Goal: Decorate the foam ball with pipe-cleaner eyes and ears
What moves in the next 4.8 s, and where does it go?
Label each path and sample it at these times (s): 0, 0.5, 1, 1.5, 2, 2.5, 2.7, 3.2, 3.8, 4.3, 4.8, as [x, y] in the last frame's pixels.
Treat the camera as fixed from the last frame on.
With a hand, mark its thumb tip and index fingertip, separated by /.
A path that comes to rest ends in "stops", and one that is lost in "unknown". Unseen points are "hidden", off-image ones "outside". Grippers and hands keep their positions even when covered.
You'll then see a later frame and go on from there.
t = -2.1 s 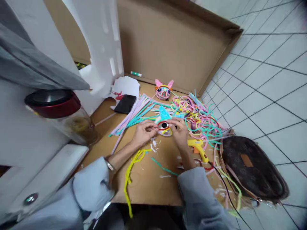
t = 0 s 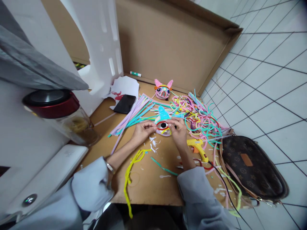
left hand: [158, 128]/[156, 129] [158, 127]/[155, 129] [158, 128]/[157, 126] [158, 128]/[161, 124] stops

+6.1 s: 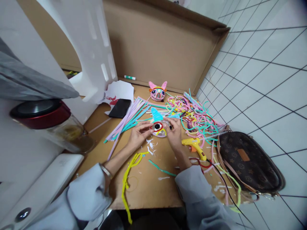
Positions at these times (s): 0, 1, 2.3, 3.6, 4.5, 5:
right hand: [164, 123]/[163, 119] [159, 129]/[162, 128] [159, 131]/[157, 122] stops

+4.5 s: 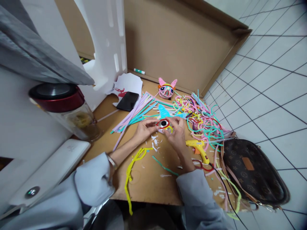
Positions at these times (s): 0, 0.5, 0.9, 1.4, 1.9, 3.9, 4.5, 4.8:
foam ball head with blue ears: [165, 123] [165, 122] [165, 122] [165, 124] [166, 126] [164, 127] [164, 131] [161, 132]
left hand: [161, 128]/[160, 122] [161, 128]/[157, 121] [161, 128]/[157, 121] [162, 130]/[157, 119] [163, 134]/[159, 121] [163, 132]/[163, 120] [156, 121]/[163, 119] [163, 133]/[164, 125]
right hand: [164, 129]/[165, 118] [165, 129]/[165, 118] [164, 129]/[166, 118] [171, 123]/[169, 122] [169, 124]/[172, 127] [167, 129]/[175, 119] [168, 132]/[174, 118] [162, 134]/[168, 118]

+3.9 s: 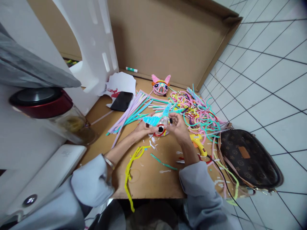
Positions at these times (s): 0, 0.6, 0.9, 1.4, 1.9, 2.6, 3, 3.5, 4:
foam ball head with blue ears: [160, 125] [160, 128] [157, 129] [155, 131] [156, 129] [158, 127] [157, 126] [157, 127] [157, 124]
left hand: [159, 129]/[158, 117] [150, 119]/[158, 116] [159, 130]/[160, 122] [161, 133]/[158, 124] [162, 133]/[155, 126] [149, 117]/[162, 121] [149, 117]/[160, 120] [150, 119]/[158, 119] [146, 116]/[158, 119]
right hand: [163, 126]/[170, 116] [163, 129]/[169, 114] [157, 131]/[163, 115] [154, 132]/[159, 115] [157, 126]/[159, 116] [210, 131]/[201, 140] [207, 149]/[205, 146] [192, 145]/[197, 145] [190, 140]/[199, 144]

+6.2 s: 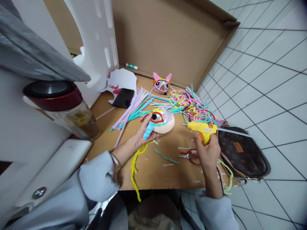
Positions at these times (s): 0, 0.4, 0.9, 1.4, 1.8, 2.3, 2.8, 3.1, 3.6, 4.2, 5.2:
foam ball head with blue ears: [160, 121] [160, 121] [155, 120] [159, 122] [159, 123] [164, 128] [165, 127] [168, 125] [168, 122] stops
yellow hot glue gun: [203, 130] [196, 144] [198, 147] stops
left hand: [153, 112]/[164, 114] [156, 112]/[161, 114] [156, 113]/[156, 112] [159, 113]/[158, 116] [164, 116]/[160, 118] [169, 127]/[168, 121] [170, 115]/[167, 116] [154, 107]/[155, 114] [160, 127]/[158, 128] [163, 129]/[159, 130] [162, 130]/[159, 130]
right hand: [195, 134]/[202, 139] [195, 146]/[201, 148] [168, 128]/[165, 127] [168, 130]/[162, 129] [177, 125]/[176, 124] [170, 126]/[176, 113] [170, 126]/[173, 114] [173, 123]/[177, 114] [174, 118]/[177, 115] stops

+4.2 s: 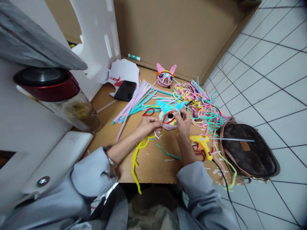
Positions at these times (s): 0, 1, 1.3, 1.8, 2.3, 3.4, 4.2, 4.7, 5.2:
left hand: [166, 124]/[161, 125] [164, 125]/[161, 125] [165, 125]/[160, 125] [165, 125]/[156, 121] [164, 124]/[158, 123] [162, 123]/[166, 117] [164, 123]/[167, 118] [164, 125]/[160, 117] [163, 123]/[164, 112]

